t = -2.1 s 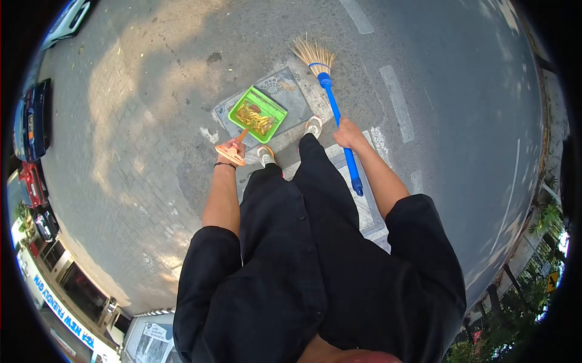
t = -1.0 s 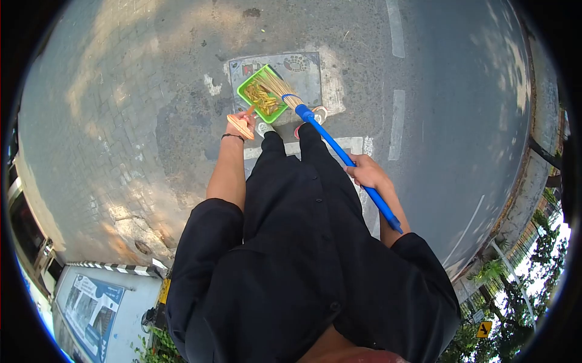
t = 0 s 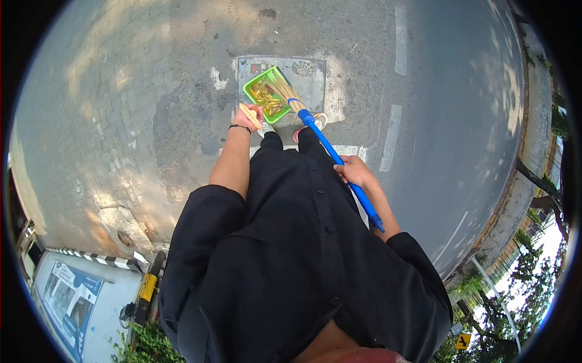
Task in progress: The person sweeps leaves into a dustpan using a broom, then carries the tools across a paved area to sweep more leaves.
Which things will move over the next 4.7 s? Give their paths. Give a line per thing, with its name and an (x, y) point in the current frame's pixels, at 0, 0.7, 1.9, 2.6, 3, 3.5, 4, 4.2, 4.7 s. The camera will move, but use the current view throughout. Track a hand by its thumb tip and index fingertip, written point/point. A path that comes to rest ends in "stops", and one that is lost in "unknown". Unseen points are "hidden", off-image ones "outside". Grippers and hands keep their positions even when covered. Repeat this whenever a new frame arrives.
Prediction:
straw broom with blue handle: (314, 127) (323, 35) outside outside outside outside hidden hidden hidden
green dustpan with orange handle: (267, 96) (226, 82) (196, 34) (175, 41) (152, 20) outside hidden hidden hidden
left hand: (252, 105)/(256, 105) (218, 98)/(222, 100) (188, 47)/(191, 47) (170, 47)/(169, 48) (142, 33)/(141, 36) outside unknown
right hand: (337, 168)/(337, 171) (357, 74)/(361, 79) (258, 16)/(264, 20) outside outside outside unknown

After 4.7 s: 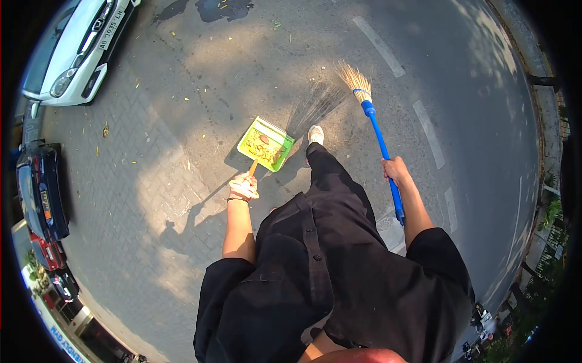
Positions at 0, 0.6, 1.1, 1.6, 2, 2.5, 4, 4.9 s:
straw broom with blue handle: (372, 118) (329, 84) (326, 80) (297, 85) (263, 125) (167, 94) (163, 149) (193, 184)
green dustpan with orange handle: (264, 146) (268, 115) (260, 117) (252, 126) (239, 135) (198, 166) (198, 206) (253, 248)
left hand: (248, 170)/(247, 175) (245, 135)/(247, 139) (243, 144)/(244, 147) (239, 149)/(246, 150) (235, 152)/(238, 146) (209, 198)/(213, 200) (226, 237)/(225, 233) (278, 265)/(279, 264)
right hand: (383, 159)/(385, 168) (359, 113)/(364, 114) (347, 112)/(350, 111) (330, 114)/(338, 114) (304, 141)/(310, 140) (196, 97)/(207, 95) (179, 128)/(182, 126) (196, 148)/(195, 140)

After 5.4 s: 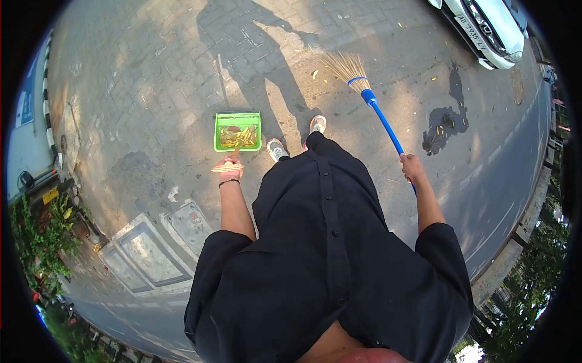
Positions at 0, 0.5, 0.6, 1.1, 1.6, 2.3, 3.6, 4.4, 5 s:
straw broom with blue handle: (373, 103) (374, 75) (365, 78) (346, 89) (320, 111) (328, 120) (420, 107) (431, 158) (454, 206)
green dustpan with orange handle: (237, 134) (295, 87) (296, 85) (283, 88) (273, 94) (281, 96) (364, 87) (389, 105) (441, 152)
left hand: (225, 154)/(226, 155) (273, 103)/(274, 105) (274, 96)/(275, 98) (266, 102)/(266, 105) (265, 103)/(266, 105) (270, 106)/(272, 108) (344, 87)/(344, 89) (373, 104)/(372, 102) (434, 141)/(433, 141)
right hand: (403, 154)/(404, 162) (383, 111)/(386, 112) (372, 117)/(377, 119) (374, 140)/(377, 141) (349, 157)/(352, 160) (345, 167)/(349, 167) (428, 154)/(424, 158) (420, 194)/(418, 197) (445, 214)/(441, 216)

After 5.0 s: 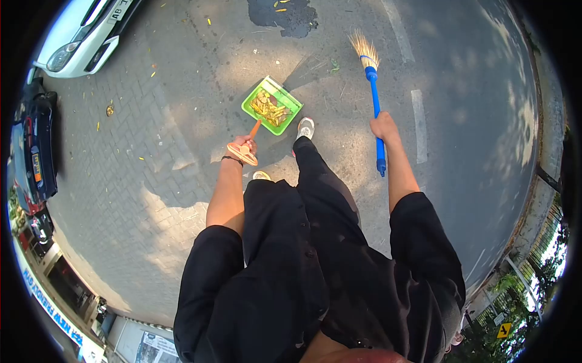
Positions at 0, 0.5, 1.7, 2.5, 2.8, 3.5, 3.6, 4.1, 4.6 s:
straw broom with blue handle: (373, 83) (330, 99) (261, 53) (214, 49) (263, 5) outside outside outside outside
green dustpan with orange handle: (270, 108) (273, 104) (200, 86) (193, 78) (187, 67) (183, 11) (184, 10) (186, 20) (182, 28)
left hand: (251, 133)/(250, 139) (260, 124)/(259, 129) (202, 104)/(199, 106) (186, 91)/(191, 90) (175, 87)/(177, 87) (152, 43)/(156, 41) (152, 42)/(157, 40) (169, 42)/(170, 42) (159, 53)/(165, 50)
right hand: (375, 121)/(380, 121) (375, 157)/(375, 156) (283, 96)/(289, 101) (238, 94)/(244, 95) (291, 42)/(293, 47) outside outside outside outside

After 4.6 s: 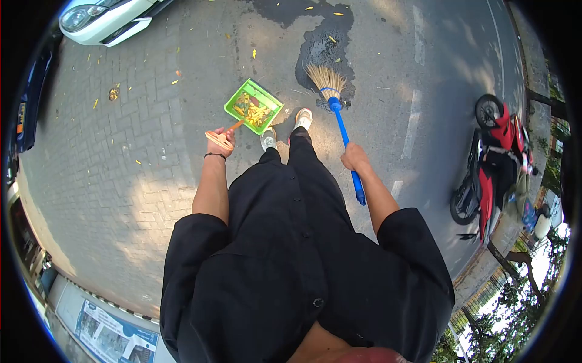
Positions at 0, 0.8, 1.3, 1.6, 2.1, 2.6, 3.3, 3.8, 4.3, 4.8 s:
straw broom with blue handle: (337, 113) (329, 122) (407, 75) (381, 90) (366, 86) (370, 83) (406, 45) (367, 43) (388, 42) (408, 25)
green dustpan with orange handle: (252, 109) (259, 111) (284, 102) (281, 102) (258, 110) (268, 98) (275, 89) (270, 90) (275, 85) (275, 81)
left hand: (220, 129)/(228, 129) (207, 137)/(222, 134) (214, 144)/(221, 141) (209, 150)/(221, 143) (207, 141)/(223, 136) (206, 142)/(223, 135) (208, 139)/(226, 133) (205, 144)/(222, 138) (202, 144)/(215, 146) (203, 145)/(216, 147)
right hand: (347, 155)/(350, 153) (359, 162)/(357, 159) (416, 109)/(416, 109) (403, 123)/(403, 124) (392, 130)/(393, 131) (396, 122)/(396, 120) (410, 74)/(411, 74) (405, 76)/(402, 76) (413, 72)/(411, 71) (426, 53)/(425, 54)

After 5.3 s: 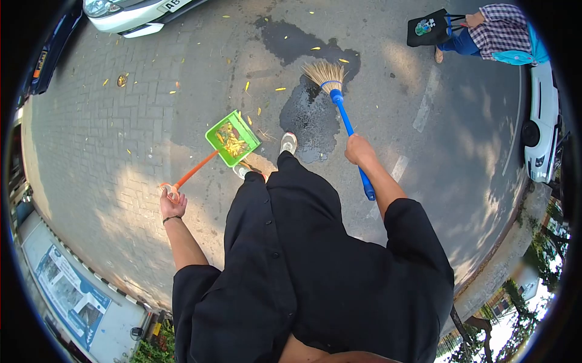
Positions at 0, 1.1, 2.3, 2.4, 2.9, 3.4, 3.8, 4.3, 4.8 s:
straw broom with blue handle: (339, 104) (370, 96) (314, 102) (313, 101) (385, 66) (367, 74) (311, 69) (230, 150) (197, 103)
green dustpan with orange handle: (230, 141) (229, 139) (226, 141) (226, 141) (230, 134) (230, 136) (222, 141) (209, 153) (199, 167)
left hand: (164, 188)/(173, 192) (162, 190)/(173, 192) (160, 191)/(173, 194) (158, 193)/(172, 194) (157, 203)/(166, 205) (160, 192)/(169, 192) (157, 187)/(173, 187) (175, 182)/(181, 183) (182, 210)/(183, 210)
right hand: (352, 147)/(354, 144) (361, 128)/(365, 128) (342, 147)/(344, 143) (347, 149)/(349, 144) (382, 90)/(384, 90) (380, 116)/(383, 114) (317, 101)/(321, 100) (264, 201)/(273, 190) (212, 123)/(213, 130)

